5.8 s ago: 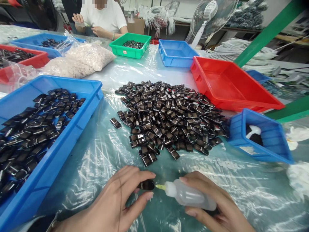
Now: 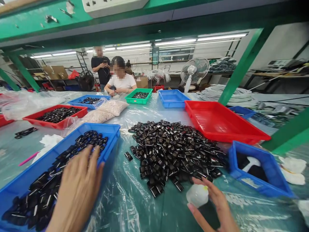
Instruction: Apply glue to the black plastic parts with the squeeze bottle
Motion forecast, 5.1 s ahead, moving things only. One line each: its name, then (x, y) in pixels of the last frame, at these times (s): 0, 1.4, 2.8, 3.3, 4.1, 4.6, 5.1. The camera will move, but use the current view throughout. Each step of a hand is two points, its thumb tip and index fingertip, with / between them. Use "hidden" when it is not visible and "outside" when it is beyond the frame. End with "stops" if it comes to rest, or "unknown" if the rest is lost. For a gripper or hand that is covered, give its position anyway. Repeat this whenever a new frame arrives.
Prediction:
translucent squeeze bottle with yellow nozzle: (197, 195) (198, 202) (196, 206) (191, 227) (187, 228) (187, 227) (190, 229)
small black plastic part: hidden (147, 200) (141, 226) (146, 209) (147, 214) (149, 220) (150, 222)
left hand: (107, 168)/(103, 152) (144, 194)/(152, 197) (156, 217)/(138, 231) (150, 209)/(156, 205) (152, 220)/(156, 210) (157, 227)/(159, 215) outside/(160, 219)
right hand: (195, 201)/(197, 180) (192, 206)/(190, 192) (190, 212)/(187, 195) outside/(183, 205) outside/(179, 211) outside/(179, 214) outside/(181, 216)

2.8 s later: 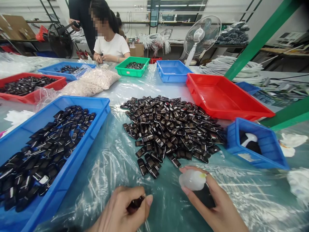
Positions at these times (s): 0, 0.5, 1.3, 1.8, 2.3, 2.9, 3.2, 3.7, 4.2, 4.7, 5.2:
translucent squeeze bottle with yellow nozzle: (193, 180) (187, 198) (183, 200) (183, 200) (185, 200) (185, 201) (185, 200) (186, 202) (185, 200) stops
small black plastic part: (136, 204) (142, 190) (142, 196) (145, 201) (146, 204) (147, 205) (147, 204) (148, 207) (145, 204) (149, 200) (149, 201)
left hand: (152, 193)/(132, 208) (146, 191)/(152, 185) (149, 205)/(153, 191) (154, 208)/(155, 195) (156, 217)/(157, 198) (158, 212)/(160, 192) (158, 214)/(158, 195) (157, 216)/(159, 199) (157, 212)/(156, 197) (150, 204)/(159, 189) (154, 209)/(159, 192)
right hand: (186, 185)/(184, 170) (185, 206)/(180, 181) (182, 211)/(178, 188) (183, 208)/(177, 190) (190, 209)/(178, 191) (192, 208)/(179, 194) (191, 208)/(180, 192) (196, 210)/(180, 198) (189, 211)/(178, 193) (188, 208)/(178, 189) (193, 204)/(181, 192)

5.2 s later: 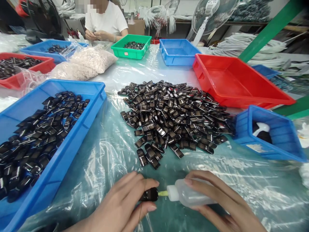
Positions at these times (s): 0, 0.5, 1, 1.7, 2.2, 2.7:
translucent squeeze bottle with yellow nozzle: (191, 193) (191, 193) (191, 192) (206, 165) (210, 166) (212, 171)
small black plastic part: (149, 195) (149, 194) (149, 194) (131, 169) (137, 180) (136, 166)
left hand: (155, 204)/(160, 185) (155, 205)/(160, 184) (154, 202)/(161, 184) (129, 168)/(139, 170) (140, 181)/(149, 185) (142, 167)/(146, 164)
right hand: (197, 196)/(184, 184) (194, 194)/(183, 181) (196, 199)/(184, 185) (206, 171)/(207, 153) (202, 170)/(206, 158) (149, 211)/(145, 192)

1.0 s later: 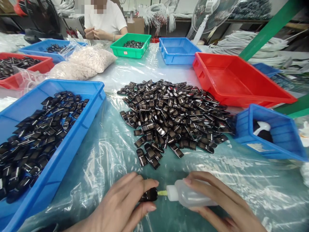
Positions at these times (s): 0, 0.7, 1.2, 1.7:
translucent squeeze bottle with yellow nozzle: (191, 193) (206, 164) (210, 166) (212, 171)
small black plastic part: (149, 195) (131, 169) (136, 181) (135, 166)
left hand: (154, 203)/(161, 184) (128, 169)/(138, 170) (140, 181)/(148, 185) (141, 167)/(146, 164)
right hand: (196, 199)/(184, 185) (207, 170)/(207, 153) (202, 169)/(206, 158) (149, 212)/(145, 192)

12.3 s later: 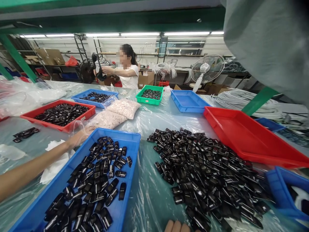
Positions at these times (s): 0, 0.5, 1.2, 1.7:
translucent squeeze bottle with yellow nozzle: (244, 227) (244, 227) outside outside
small black plastic part: hidden (187, 230) outside outside

